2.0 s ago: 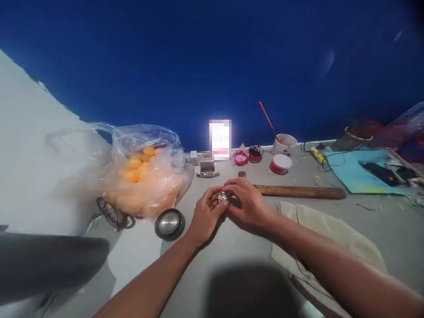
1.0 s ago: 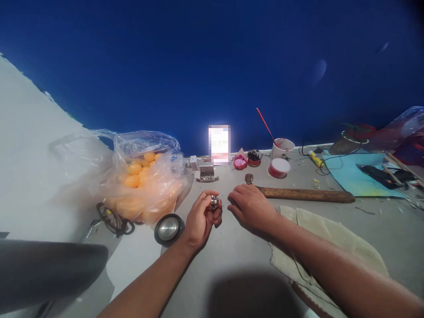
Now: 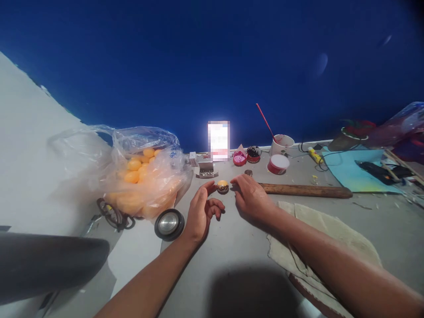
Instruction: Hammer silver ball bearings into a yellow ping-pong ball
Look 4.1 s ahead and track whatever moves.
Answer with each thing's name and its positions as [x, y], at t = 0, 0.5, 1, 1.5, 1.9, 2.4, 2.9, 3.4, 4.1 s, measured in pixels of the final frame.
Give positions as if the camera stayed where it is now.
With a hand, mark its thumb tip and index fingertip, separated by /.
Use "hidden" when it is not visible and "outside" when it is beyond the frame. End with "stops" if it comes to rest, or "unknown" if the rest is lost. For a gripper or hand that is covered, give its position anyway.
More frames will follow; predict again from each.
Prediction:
yellow ball with silver studs: [223, 186] [226, 195] [227, 196] [226, 199] [223, 195] [224, 195] [221, 197] [224, 196] [225, 196]
left hand: [206, 186]/[214, 183] [224, 199]/[224, 189] [228, 205]/[226, 191] [228, 201]/[226, 192] [218, 192]/[226, 193] [223, 195]/[227, 194] [215, 191]/[223, 194] [217, 192]/[224, 195] [218, 193]/[221, 197]
right hand: [240, 192]/[231, 185] [229, 201]/[225, 194] [232, 191]/[227, 191] [234, 191]/[226, 189] [228, 202]/[221, 193] [225, 202]/[228, 198] [225, 203]/[223, 194] [225, 200]/[227, 201] [225, 204]/[221, 194]

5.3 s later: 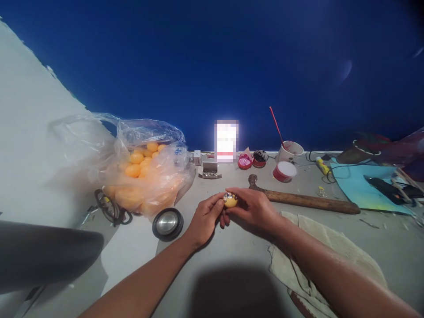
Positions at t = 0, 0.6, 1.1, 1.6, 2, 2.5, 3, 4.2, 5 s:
yellow ball with silver studs: [230, 200] [230, 199] [230, 199] [229, 201] [227, 202] [225, 204] [221, 207] stops
left hand: [226, 199]/[233, 198] [228, 201]/[229, 197] [232, 206]/[233, 197] [230, 204]/[235, 196] [231, 204]/[234, 198] [232, 205]/[235, 201] [228, 210]/[230, 208] [230, 210]/[230, 207] [232, 211]/[229, 205]
right hand: [229, 207]/[225, 192] [231, 205]/[226, 196] [233, 204]/[227, 196] [229, 207]/[227, 197] [230, 206]/[224, 198] [227, 210]/[223, 199] [234, 181]/[234, 185] [216, 169]/[216, 170] [217, 171]/[215, 171]

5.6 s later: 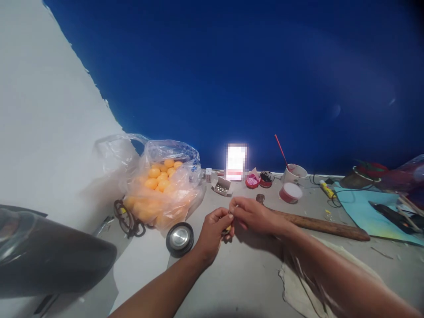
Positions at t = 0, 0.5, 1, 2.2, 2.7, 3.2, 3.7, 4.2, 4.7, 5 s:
yellow ball with silver studs: [227, 229] hidden hidden [233, 217] [232, 217] [235, 212] stops
left hand: [234, 215]/[232, 223] [241, 218]/[237, 225] [239, 217]/[234, 225] [240, 223]/[237, 210] [239, 222]/[235, 208] [239, 219]/[236, 206] [237, 217]/[234, 203] [238, 217]/[235, 204] stops
right hand: [231, 207]/[235, 216] [241, 220]/[239, 224] [241, 217]/[236, 219] [242, 214]/[239, 216] [241, 215]/[235, 217] [242, 211]/[241, 212] [244, 213]/[244, 214] [243, 213]/[242, 213] [241, 217]/[240, 217] [241, 216]/[241, 217]

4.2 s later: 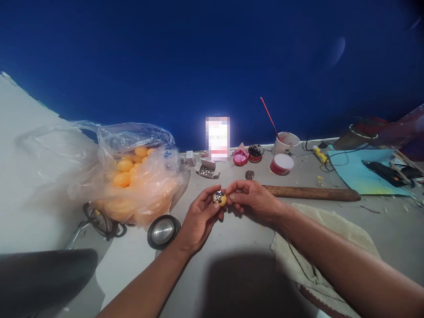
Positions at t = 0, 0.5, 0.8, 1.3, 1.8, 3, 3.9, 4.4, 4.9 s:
right hand: [227, 199]/[227, 197] [224, 203]/[225, 201] [224, 202]/[227, 202] [224, 201]/[227, 202] [223, 202]/[228, 203] stops

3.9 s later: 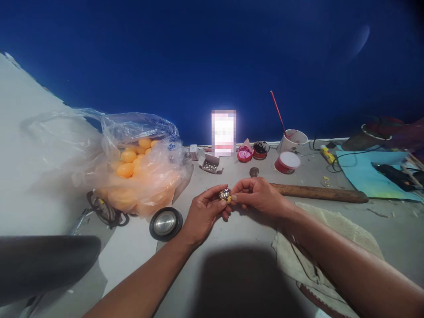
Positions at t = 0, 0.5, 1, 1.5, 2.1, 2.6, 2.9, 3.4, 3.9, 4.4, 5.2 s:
tiny silver stud: hidden hidden hidden hidden hidden hidden [232, 197] [237, 184] [238, 184] [232, 197] hidden
left hand: [230, 202]/[227, 187] [230, 202]/[227, 186] [230, 203]/[227, 187] [230, 202]/[227, 187] [230, 203]/[227, 187] [230, 203]/[228, 187] [228, 201]/[226, 186] [222, 197]/[223, 185] [226, 200]/[226, 185] [228, 201]/[225, 185] [231, 202]/[226, 187]
right hand: [230, 201]/[233, 200] [229, 200]/[232, 200] [230, 201]/[233, 200] [231, 201]/[233, 201] [229, 201]/[233, 200] [228, 201]/[234, 200] [229, 199]/[233, 200] [237, 187]/[238, 186] [239, 186]/[240, 185] [230, 197]/[233, 200] [228, 199]/[231, 200]

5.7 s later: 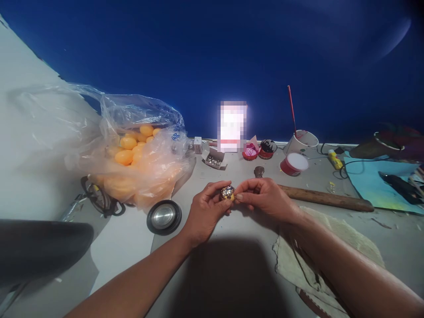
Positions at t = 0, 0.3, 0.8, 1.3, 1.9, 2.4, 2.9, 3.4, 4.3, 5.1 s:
wooden-handled claw hammer: [311, 196] [311, 196] [311, 196] [311, 196] [311, 196] [311, 196] [311, 196] [311, 197] [295, 195] [295, 201]
left hand: [236, 201]/[231, 184] [237, 201]/[232, 185] [237, 202]/[232, 185] [237, 206]/[235, 188] [238, 205]/[236, 188] [235, 201]/[235, 184] [233, 199]/[229, 182] [237, 204]/[229, 184] [240, 209]/[228, 192] [239, 207]/[229, 192]
right hand: [234, 198]/[235, 200] [234, 199]/[235, 200] [234, 200]/[237, 199] [233, 203]/[238, 201] [235, 204]/[241, 201] [237, 198]/[241, 196] [246, 193]/[247, 193] [273, 191]/[274, 188] [261, 199]/[247, 185] [261, 199]/[246, 188]

